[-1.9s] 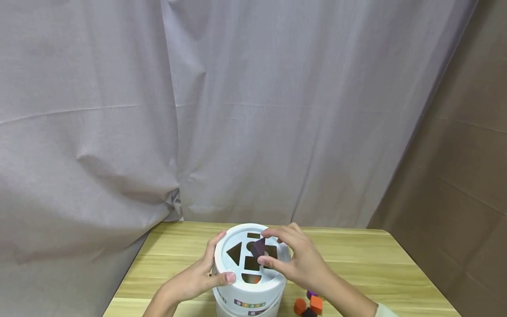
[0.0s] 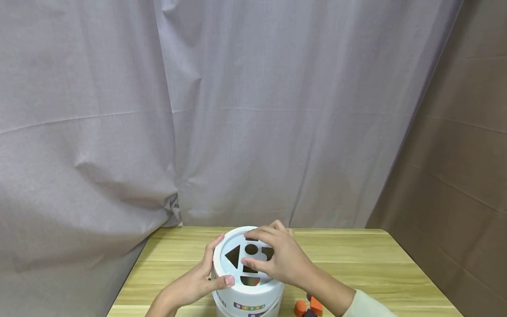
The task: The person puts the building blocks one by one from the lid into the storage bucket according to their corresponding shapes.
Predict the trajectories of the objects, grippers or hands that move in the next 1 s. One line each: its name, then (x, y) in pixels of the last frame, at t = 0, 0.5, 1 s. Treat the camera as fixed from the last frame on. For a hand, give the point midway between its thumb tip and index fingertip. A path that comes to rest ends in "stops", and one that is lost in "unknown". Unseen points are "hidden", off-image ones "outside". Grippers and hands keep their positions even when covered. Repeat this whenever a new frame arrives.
right hand: (252, 249) (283, 245) (312, 258)

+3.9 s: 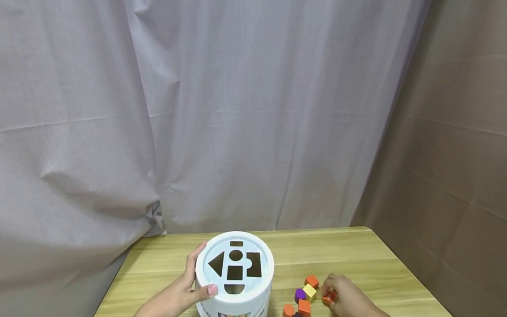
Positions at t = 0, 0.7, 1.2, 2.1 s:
orange cube block with a small mark: hidden (323, 285) (305, 272) (289, 258)

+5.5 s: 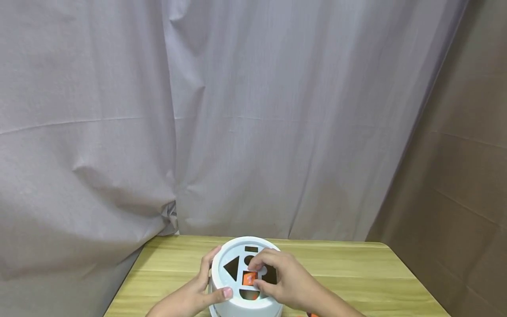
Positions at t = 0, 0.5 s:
right hand: (259, 277) (282, 263)

